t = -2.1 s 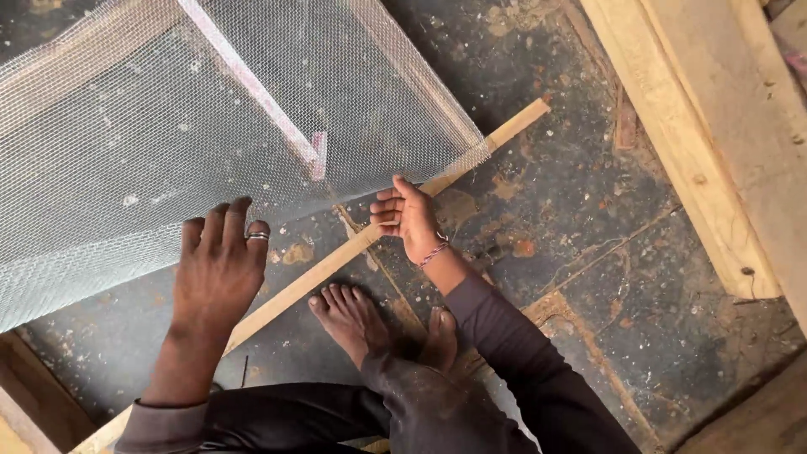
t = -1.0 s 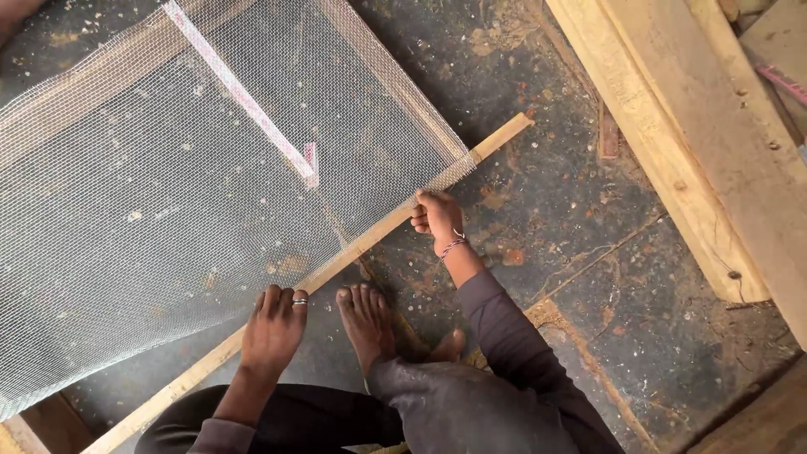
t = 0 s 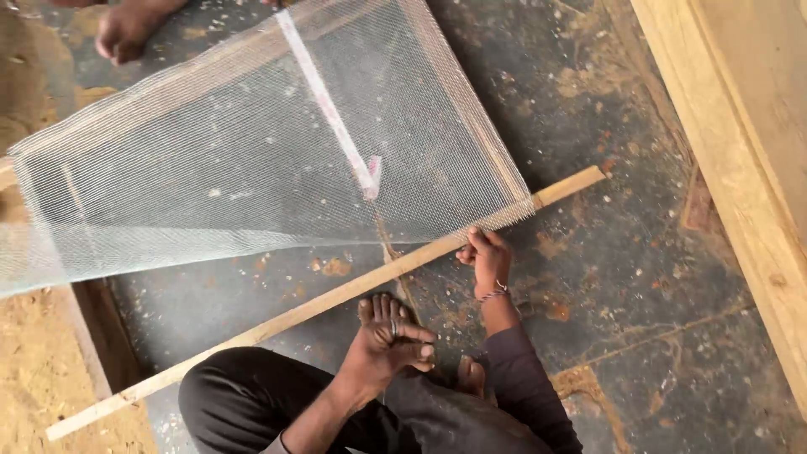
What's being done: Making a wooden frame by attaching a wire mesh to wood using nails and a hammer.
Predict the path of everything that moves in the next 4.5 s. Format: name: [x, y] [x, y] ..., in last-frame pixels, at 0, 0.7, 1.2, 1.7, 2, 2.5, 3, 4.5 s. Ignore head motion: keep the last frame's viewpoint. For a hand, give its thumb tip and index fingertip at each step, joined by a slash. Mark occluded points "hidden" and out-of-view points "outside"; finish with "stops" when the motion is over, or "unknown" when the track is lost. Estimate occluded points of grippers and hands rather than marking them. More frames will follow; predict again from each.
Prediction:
wire mesh sheet: [258, 158] [282, 171] [240, 170] [238, 157] [240, 164] [241, 160] [243, 159] [231, 164]
left hand: [431, 351]/[436, 338] [443, 267]/[439, 251] [471, 205]/[465, 209] [471, 207]/[482, 201] [473, 208]/[482, 208] [469, 210]/[477, 210] [479, 218]/[476, 215] [478, 236]/[470, 201]
right hand: [473, 226]/[466, 235] [471, 218]/[467, 222] [488, 226]/[484, 244] [480, 222]/[475, 239] [483, 221]/[479, 240] [481, 220]/[475, 237] [480, 220]/[475, 238] [493, 257]/[489, 276]

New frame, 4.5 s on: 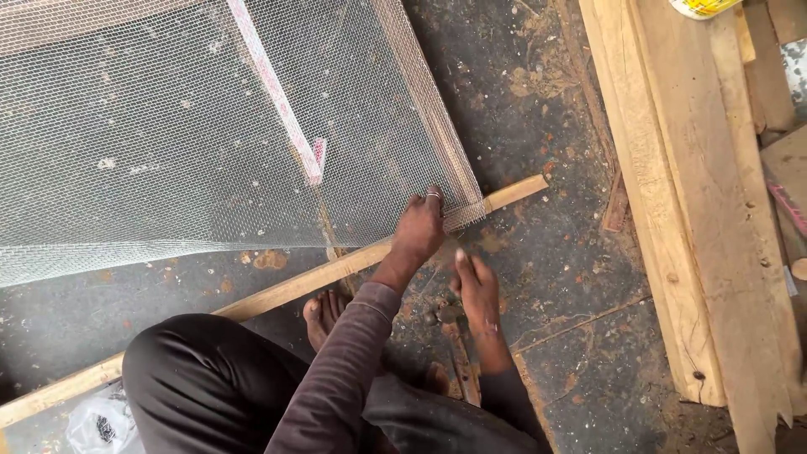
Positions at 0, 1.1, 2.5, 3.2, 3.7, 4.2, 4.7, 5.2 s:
wooden-handled hammer: [456, 347] [492, 316] [497, 233] [489, 238] [478, 248] [475, 248] [497, 232] [493, 232]
wire mesh sheet: [170, 120] [120, 92] [135, 103] [132, 95] [138, 96] [136, 99] [138, 100] [130, 103]
left hand: [446, 233]/[441, 197] [435, 203]/[433, 184] [442, 199]/[436, 192] [442, 207]/[438, 194] [438, 207]/[442, 189] [429, 227]/[428, 216] [418, 247]/[428, 211] [417, 247]/[429, 217]
right hand: [460, 256]/[453, 274] [479, 338]/[492, 314] [500, 254]/[495, 245] [488, 264]/[488, 238] [479, 274]/[479, 257] [473, 267]/[477, 255] [489, 250]/[490, 243] [491, 243]/[493, 239]

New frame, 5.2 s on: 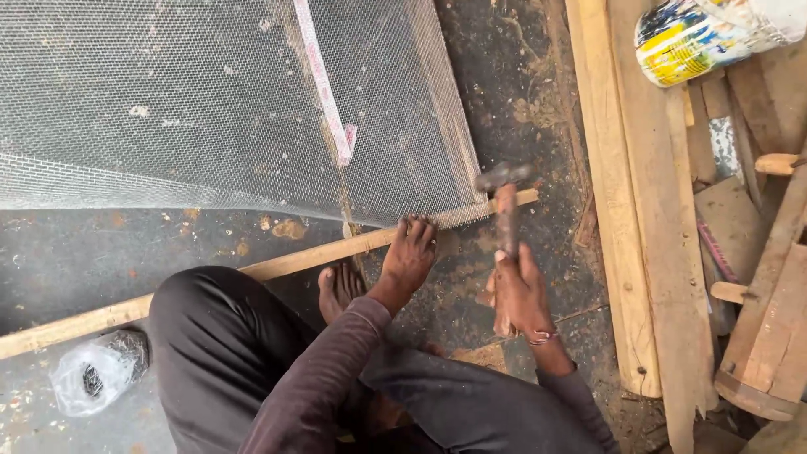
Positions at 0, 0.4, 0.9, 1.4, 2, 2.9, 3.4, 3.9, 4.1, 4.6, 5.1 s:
wooden-handled hammer: [507, 240] [490, 244] [508, 235] [516, 214] [520, 249] [475, 295] [483, 345] stops
wire mesh sheet: [202, 91] [199, 101] [196, 101] [197, 102] [192, 105] [139, 144] [139, 144] [139, 144] [139, 144] [139, 144] [266, 110]
small metal nail: hidden hidden hidden hidden hidden hidden hidden hidden outside [489, 331] [440, 281]
left hand: [420, 259]/[432, 232] [425, 256]/[431, 235] [426, 259]/[437, 238] [428, 261]/[433, 244] [423, 264]/[428, 249] [420, 315]/[425, 288] unknown
right hand: [499, 253]/[497, 251] [486, 254]/[488, 255] [499, 246]/[502, 245] [502, 222]/[502, 225] [488, 272]/[498, 259] [401, 302]/[403, 283] [440, 300]/[444, 282] [647, 334]/[653, 318] [543, 439]/[531, 396] [499, 332]/[498, 323] [451, 284]/[441, 281]

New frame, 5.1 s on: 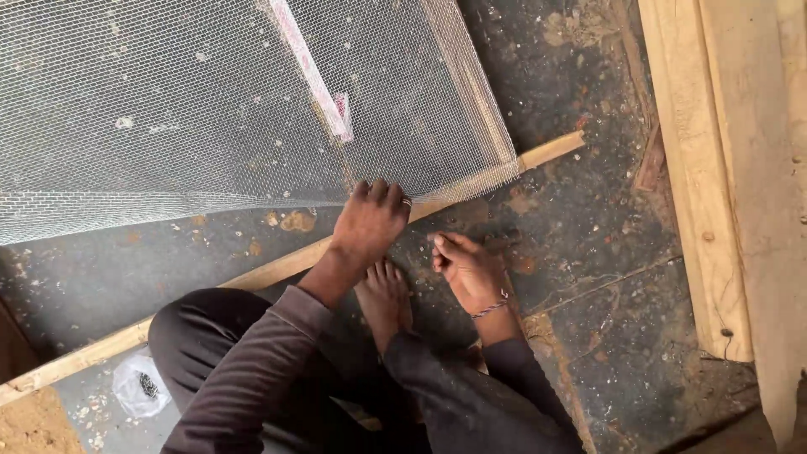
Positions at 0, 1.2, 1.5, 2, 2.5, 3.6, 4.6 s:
wire mesh sheet: [189, 88] [199, 96] [193, 99] [190, 102] [195, 105] stops
small metal nail: [431, 237] hidden hidden [438, 270] [444, 251] [404, 201] [402, 206]
left hand: [392, 215]/[396, 199] [389, 234]/[384, 230] [390, 232]/[387, 212] [389, 233]/[389, 217] [389, 235]/[390, 215] [392, 236]/[391, 221] [391, 239]/[387, 227]
right hand: [442, 240]/[434, 236] [422, 202]/[425, 224] [422, 213]/[426, 234] [453, 273]/[453, 258] [457, 250]/[458, 239] [406, 196]/[415, 194] [410, 201]/[414, 204]

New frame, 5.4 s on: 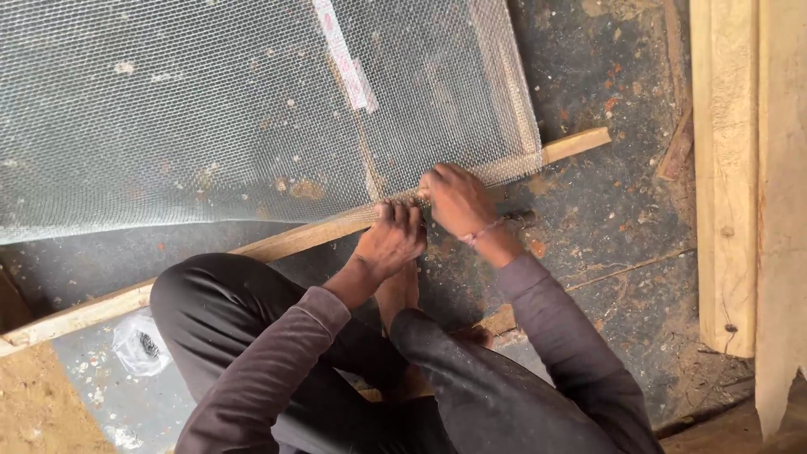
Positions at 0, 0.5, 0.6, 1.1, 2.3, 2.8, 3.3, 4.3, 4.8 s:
wooden-handled hammer: [516, 265] [516, 265] [516, 265] [516, 265] [516, 265] [516, 265] [516, 265] [513, 266] [474, 240]
left hand: [406, 227]/[404, 215] [411, 225]/[410, 218] [415, 226]/[410, 222] [412, 192]/[418, 185] [425, 189]/[421, 185] [419, 191]/[414, 184] [418, 191]/[414, 184] [426, 190]/[421, 179] [426, 192]/[423, 180]
right hand: [426, 189]/[430, 189] [427, 187]/[433, 186] [426, 187]/[432, 187] [438, 197]/[432, 182] [441, 193]/[431, 214] [426, 190]/[425, 212] [427, 189]/[425, 211] [510, 263]/[507, 240] [468, 239]/[468, 206]

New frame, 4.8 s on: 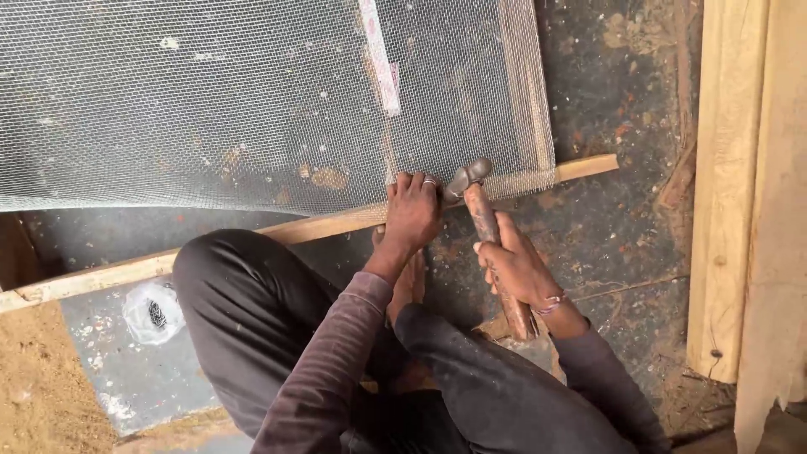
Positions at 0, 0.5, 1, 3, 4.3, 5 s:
wooden-handled hammer: [493, 245] [495, 238] [509, 234] [484, 209] [503, 230] [494, 235]
wire mesh sheet: [245, 48] [249, 49] [250, 42] [322, 59] [221, 78] [222, 75]
left hand: [438, 201]/[436, 189] [444, 206]/[439, 189] [443, 215]/[437, 190] [429, 217]/[425, 204] [375, 231]/[399, 206] [396, 235]/[398, 207]
right hand: [480, 247]/[481, 216] [486, 243]/[492, 220] [493, 236]/[495, 211] [446, 230]/[446, 211] [493, 219]/[491, 212] [482, 226]/[475, 207]

